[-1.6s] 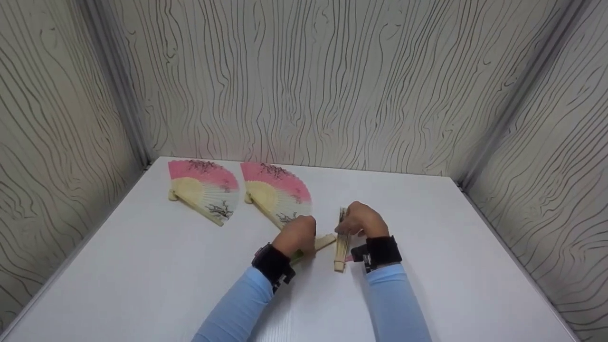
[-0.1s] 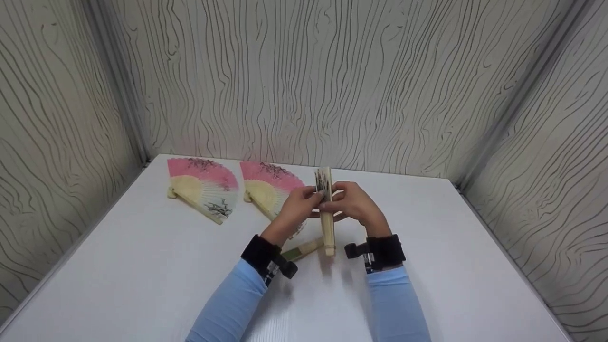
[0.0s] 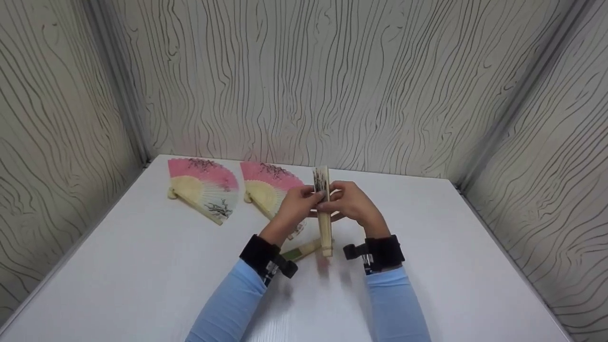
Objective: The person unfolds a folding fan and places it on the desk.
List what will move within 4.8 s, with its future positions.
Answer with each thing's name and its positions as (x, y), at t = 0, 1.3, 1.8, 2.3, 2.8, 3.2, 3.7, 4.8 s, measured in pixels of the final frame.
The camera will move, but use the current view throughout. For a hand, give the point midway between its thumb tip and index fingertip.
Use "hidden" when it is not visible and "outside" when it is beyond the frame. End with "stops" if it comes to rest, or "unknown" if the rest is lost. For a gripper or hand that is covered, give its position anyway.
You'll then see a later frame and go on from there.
white folding fan with blossoms and birds: (324, 211) (317, 171) (314, 161) (307, 146) (302, 137) (302, 137) (297, 141) (338, 157)
left hand: (332, 200) (319, 193) (305, 184) (293, 176) (283, 176) (281, 175) (279, 176) (311, 166)
right hand: (328, 211) (327, 186) (340, 183) (346, 176) (345, 175) (354, 170) (365, 183) (376, 226)

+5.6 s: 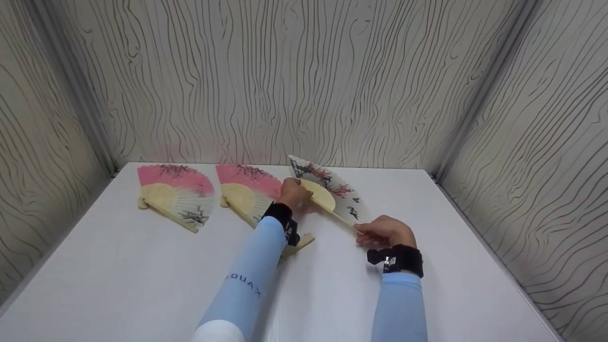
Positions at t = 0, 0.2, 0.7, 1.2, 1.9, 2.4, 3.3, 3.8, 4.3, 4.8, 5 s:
green folding fan: (291, 249) (291, 249) (291, 249) (291, 249) (291, 249) (291, 249) (291, 249) (291, 249) (291, 249) (275, 255) (274, 256)
left hand: (313, 196) (315, 202) (319, 206) (321, 205) (323, 203) (321, 200) (288, 180) (273, 239) (271, 260) (270, 263) (269, 264)
right hand: (362, 241) (362, 244) (362, 250) (357, 245) (352, 250) (351, 248) (331, 196) (307, 220) (304, 236) (300, 254) (301, 256)

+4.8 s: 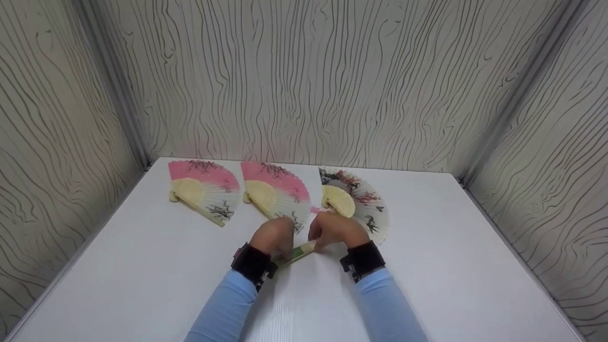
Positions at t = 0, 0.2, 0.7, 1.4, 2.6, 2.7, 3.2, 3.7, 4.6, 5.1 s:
green folding fan: (298, 253) (298, 253) (297, 251) (296, 237) (321, 170) (318, 170) (314, 171) (313, 176) (308, 169) (308, 163)
left hand: (292, 260) (291, 261) (295, 264) (299, 252) (324, 199) (324, 199) (318, 193) (318, 195) (307, 193) (301, 188)
right hand: (321, 254) (322, 255) (326, 254) (327, 245) (323, 187) (321, 188) (322, 189) (321, 194) (329, 190) (333, 186)

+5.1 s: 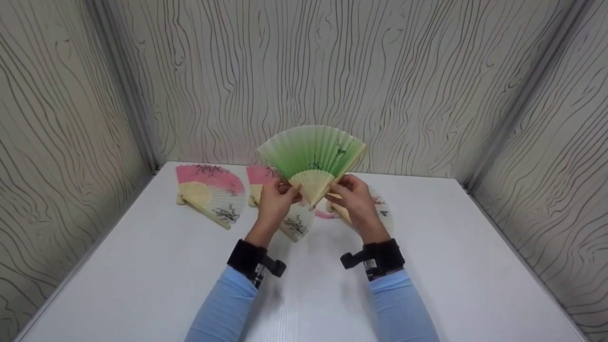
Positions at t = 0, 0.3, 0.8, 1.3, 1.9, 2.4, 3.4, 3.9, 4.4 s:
green folding fan: (313, 167) (312, 165) (310, 149) (305, 147) (348, 147) (415, 177) (420, 206) (424, 211) (428, 212)
left hand: (305, 191) (304, 189) (294, 181) (289, 183) (331, 175) (393, 190) (424, 224) (427, 238) (426, 234)
right hand: (338, 189) (339, 187) (346, 180) (342, 181) (382, 180) (436, 210) (435, 234) (440, 242) (438, 248)

